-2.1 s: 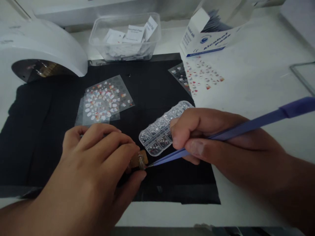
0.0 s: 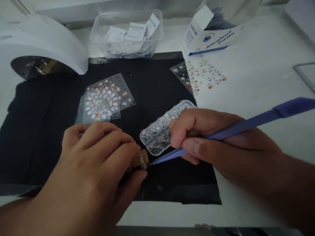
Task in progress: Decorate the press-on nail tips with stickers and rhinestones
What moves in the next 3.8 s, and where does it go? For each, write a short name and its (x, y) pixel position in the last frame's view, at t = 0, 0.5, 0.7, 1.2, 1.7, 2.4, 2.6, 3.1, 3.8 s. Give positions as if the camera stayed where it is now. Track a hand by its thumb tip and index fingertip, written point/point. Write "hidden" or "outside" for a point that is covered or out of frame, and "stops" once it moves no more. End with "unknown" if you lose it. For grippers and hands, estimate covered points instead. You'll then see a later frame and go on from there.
blue tweezers: (231, 130) (230, 131) (230, 131) (230, 134) (229, 133) (229, 133) (229, 134) (258, 111) hidden
left hand: (140, 163)/(143, 156) (142, 165)/(145, 157) (139, 164)/(142, 156) (140, 161)/(142, 156) (141, 161)/(141, 155) (144, 159)/(142, 155) (144, 159)/(143, 155) (136, 167)/(147, 167) (134, 168)/(145, 163)
right hand: (173, 139)/(178, 152) (171, 139)/(181, 153) (173, 140)/(182, 154) (174, 142)/(178, 156) (173, 141)/(181, 158) (174, 140)/(178, 157) (171, 143)/(175, 157) (212, 92)/(243, 104) unknown

